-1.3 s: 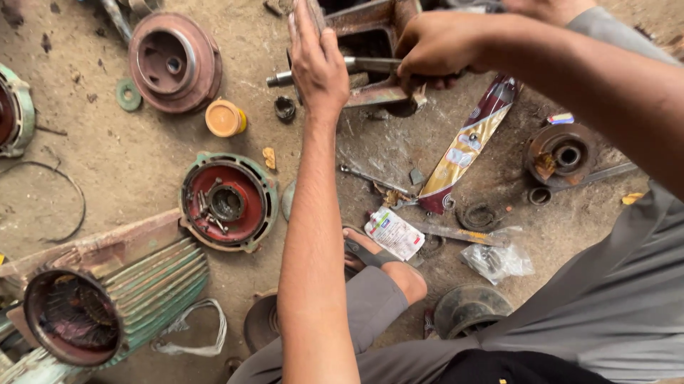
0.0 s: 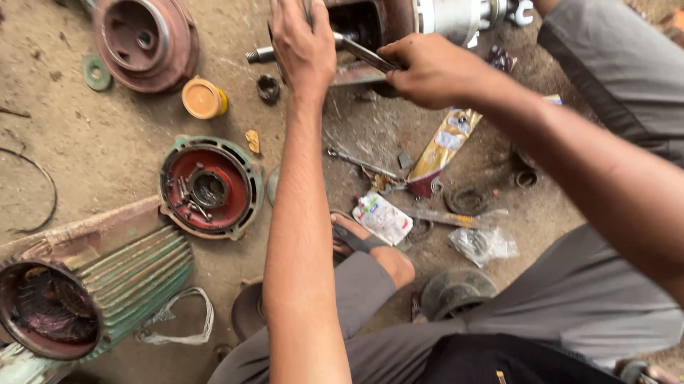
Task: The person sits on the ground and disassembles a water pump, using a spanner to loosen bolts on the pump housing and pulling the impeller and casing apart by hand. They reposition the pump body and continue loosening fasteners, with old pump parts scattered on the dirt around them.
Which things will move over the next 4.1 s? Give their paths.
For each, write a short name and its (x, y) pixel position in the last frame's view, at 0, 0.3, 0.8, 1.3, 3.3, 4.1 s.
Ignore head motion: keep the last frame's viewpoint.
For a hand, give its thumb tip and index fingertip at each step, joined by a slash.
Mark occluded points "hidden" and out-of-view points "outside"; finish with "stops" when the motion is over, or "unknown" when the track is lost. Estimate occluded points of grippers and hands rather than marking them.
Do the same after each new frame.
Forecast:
long steel offset ring spanner: (385, 65) (379, 69) (371, 85) (364, 97) (361, 9) (375, 97)
left hand: outside outside (314, 3)/outside (313, 3)/outside (317, 4)/(316, 17) (319, 8)/(322, 32)
right hand: (391, 75)/(378, 57) (390, 85)/(378, 63) (385, 113)/(374, 71) (373, 132)/(359, 113) outside/(373, 6) (381, 123)/(376, 112)

